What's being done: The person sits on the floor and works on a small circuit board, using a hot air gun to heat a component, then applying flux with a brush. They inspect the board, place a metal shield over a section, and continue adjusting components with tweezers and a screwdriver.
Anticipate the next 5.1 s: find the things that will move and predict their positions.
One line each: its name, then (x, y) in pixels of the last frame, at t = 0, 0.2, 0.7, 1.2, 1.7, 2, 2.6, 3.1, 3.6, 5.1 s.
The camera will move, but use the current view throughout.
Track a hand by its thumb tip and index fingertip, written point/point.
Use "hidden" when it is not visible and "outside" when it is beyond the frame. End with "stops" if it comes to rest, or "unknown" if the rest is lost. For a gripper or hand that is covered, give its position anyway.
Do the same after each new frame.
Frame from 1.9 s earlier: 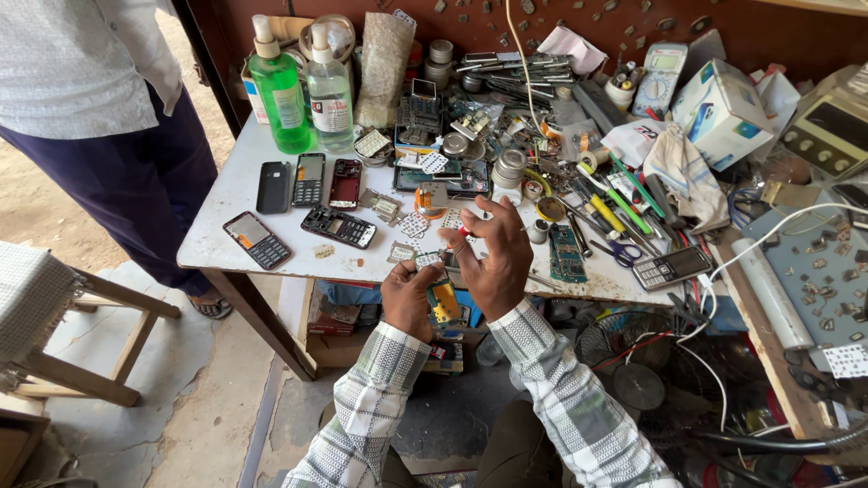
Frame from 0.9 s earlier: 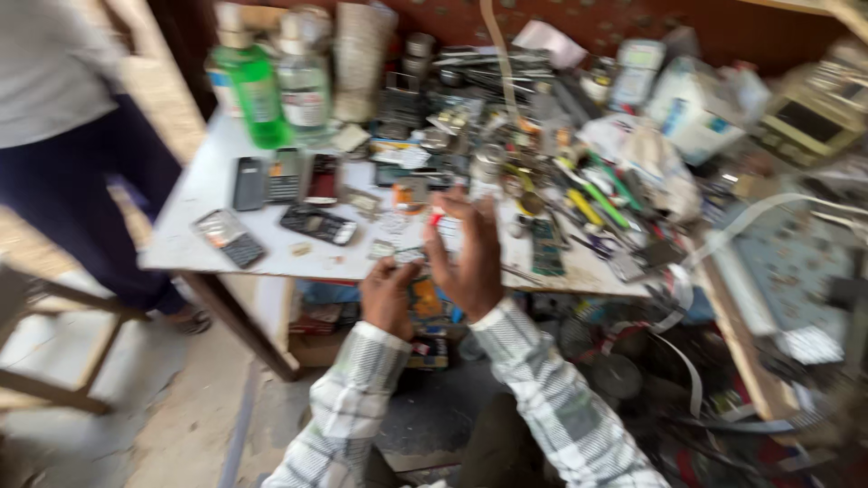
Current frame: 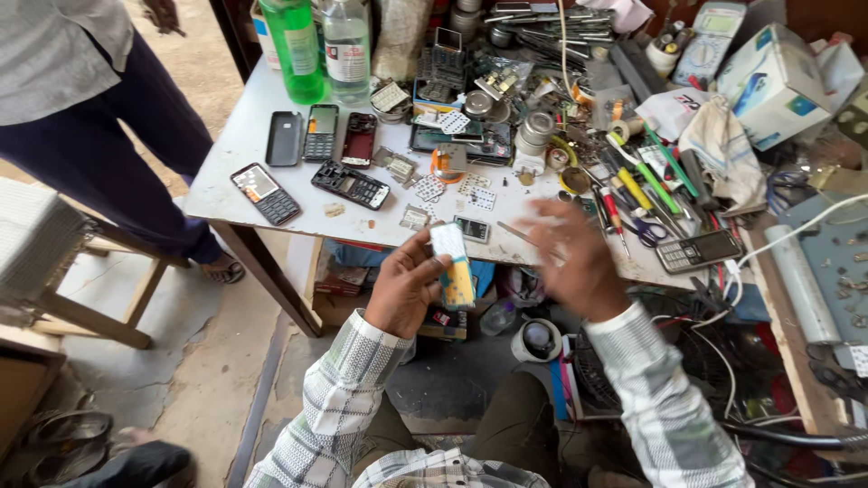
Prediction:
green phone circuit board: (453, 266) (446, 322) (455, 322) (426, 328) (377, 350) (351, 342) (335, 345) (334, 347) (353, 349) (370, 352)
phone front cover with keypad and orange sticker: (264, 194) (264, 194) (264, 194) (262, 215) (328, 321) (342, 324) hidden hidden hidden hidden
left hand: (442, 260)/(440, 226) (433, 307)/(416, 241) (254, 235)/(218, 252) (260, 235)/(204, 236) (323, 365)/(296, 321) (334, 366)/(326, 326) (330, 356)/(327, 322) (331, 357)/(327, 323) (348, 356)/(341, 319) (356, 368)/(334, 300)
right hand: (542, 239)/(533, 226) (478, 299)/(453, 295) (466, 336)/(459, 322) (438, 349)/(438, 333) (403, 376)/(395, 351) (377, 364)/(375, 346) (364, 367)/(364, 346) (358, 365)/(368, 346) (362, 334)/(365, 324) (375, 318)/(377, 313)

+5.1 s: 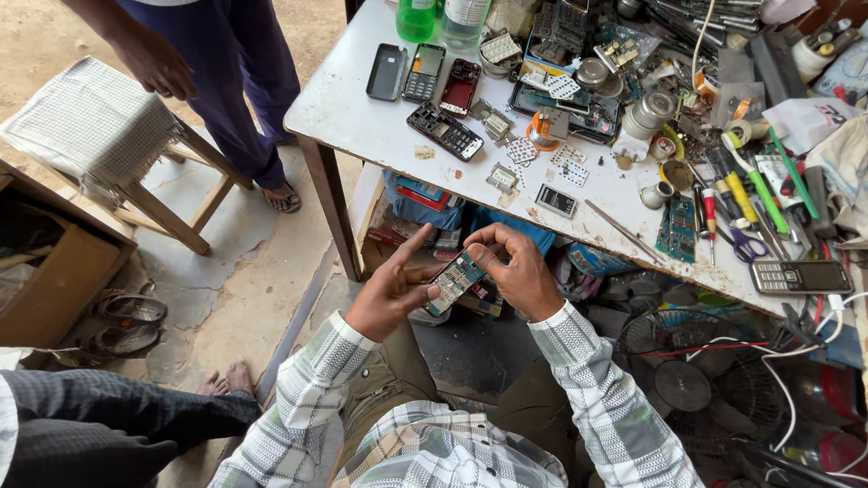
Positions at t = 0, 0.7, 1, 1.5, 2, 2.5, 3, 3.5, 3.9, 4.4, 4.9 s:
green phone circuit board: (454, 282) (439, 262) (444, 266) (442, 262) (440, 266) (447, 295) (458, 271) (499, 291) (507, 280) (511, 285) (514, 286)
left hand: (439, 293)/(429, 224) (441, 260)/(427, 221) (447, 267)/(443, 224) (447, 264)/(442, 220) (446, 272)/(442, 228) (447, 297)/(449, 253) (459, 273)/(451, 232) (475, 277)/(478, 259) (495, 274)/(501, 264) stops
right hand: (467, 250)/(467, 247) (477, 279)/(470, 273) (473, 278)/(464, 269) (465, 276)/(461, 269) (461, 280)/(461, 274) (468, 305)/(463, 298) (485, 298)/(485, 275) (532, 278)/(533, 252) (534, 288)/(537, 265) (518, 305)/(519, 295) (514, 311)/(525, 290)

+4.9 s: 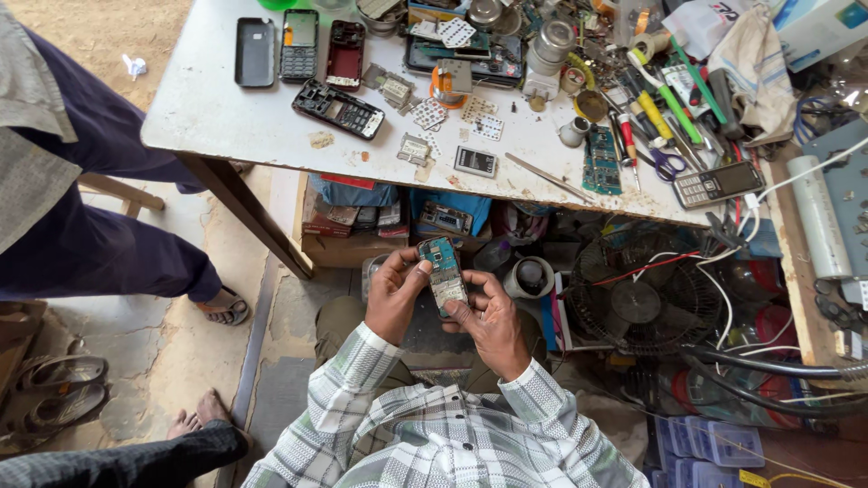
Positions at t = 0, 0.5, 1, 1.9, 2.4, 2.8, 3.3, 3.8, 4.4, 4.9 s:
green phone circuit board: (443, 275) (468, 272) (466, 266) (468, 276) (437, 272) (436, 272) (418, 275) (427, 273) (370, 276) (315, 293)
left hand: (426, 263)/(429, 251) (460, 247)/(459, 229) (470, 280)/(470, 256) (444, 276)/(469, 251) (415, 278)/(439, 242) (414, 278)/(431, 240) (398, 282)/(397, 230) (412, 278)/(406, 228) (363, 279)/(344, 228) (309, 301)/(278, 246)
right hand: (448, 303)/(458, 275) (477, 293)/(480, 269) (489, 306)/(508, 273) (489, 339)/(512, 306) (450, 324)/(463, 290) (447, 321)/(460, 288) (438, 323)/(450, 288) (453, 308)/(452, 292) (425, 294)/(436, 261) (339, 177)/(349, 118)

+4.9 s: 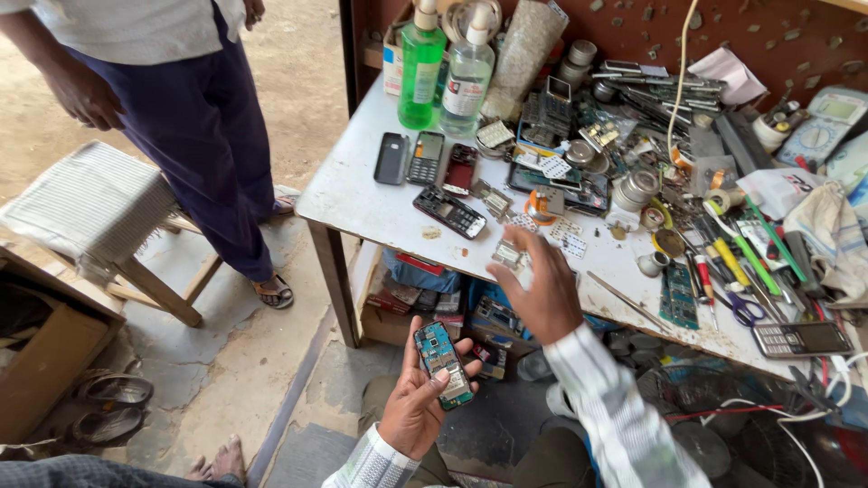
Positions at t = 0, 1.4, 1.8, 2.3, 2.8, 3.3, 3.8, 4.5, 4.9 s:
green phone circuit board: (443, 365) (409, 363) (412, 361) (413, 352) (388, 345) (360, 343) (355, 341) (391, 262) (390, 235)
black phone inner frame: (449, 213) (494, 202) (502, 213) (478, 224) (451, 213) stops
left hand: (445, 370)/(414, 318) (411, 372)/(372, 314) (415, 370)/(378, 312) (417, 360)/(379, 303) (390, 349)/(356, 302) (360, 346)/(330, 301) (353, 342)/(324, 301) (398, 288)/(349, 232) (402, 249)/(347, 212)
right hand: (490, 274)/(509, 232) (532, 217)/(506, 215) (537, 229)/(516, 218) (500, 248)/(525, 193) (454, 225)/(467, 183) (443, 194)/(447, 184) (449, 195)/(449, 185) (469, 200)/(468, 191) (483, 208)/(486, 197)

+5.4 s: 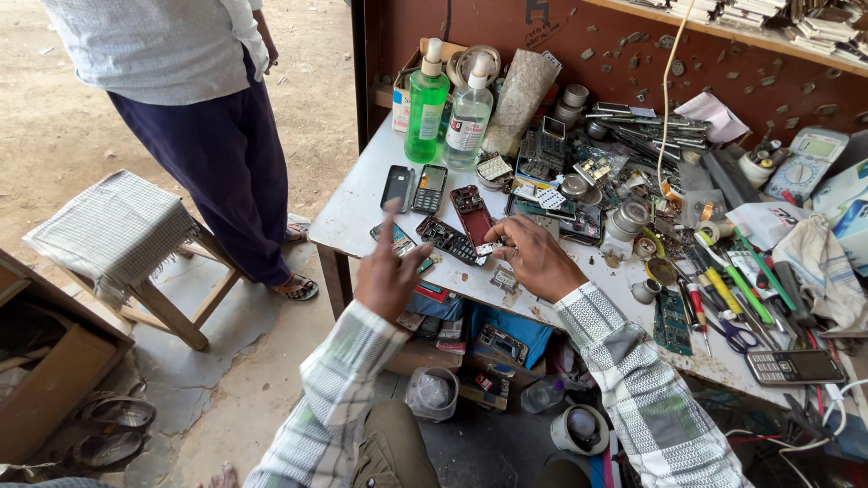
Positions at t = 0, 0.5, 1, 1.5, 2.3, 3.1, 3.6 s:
green phone circuit board: (403, 247) (434, 256) stops
maroon phone back cover: (475, 218) (504, 219) (529, 221) (528, 210) (493, 200) (534, 213) (534, 213)
dark phone inner frame with white end: (473, 214) (499, 208) (522, 214) (502, 186) (461, 201) (636, 280) (644, 284)
left hand: (432, 250)/(392, 205) (504, 208)/(498, 178) (527, 209)/(521, 172) (509, 173)/(502, 144) (460, 190)/(446, 151) (550, 265)/(532, 217) (555, 323)/(547, 283)
right hand: (495, 252)/(493, 239) (520, 248)/(522, 220) (554, 215)/(531, 204) (543, 202)/(525, 197) (514, 202)/(513, 185) (655, 293)/(675, 260) (670, 294)/(675, 282)

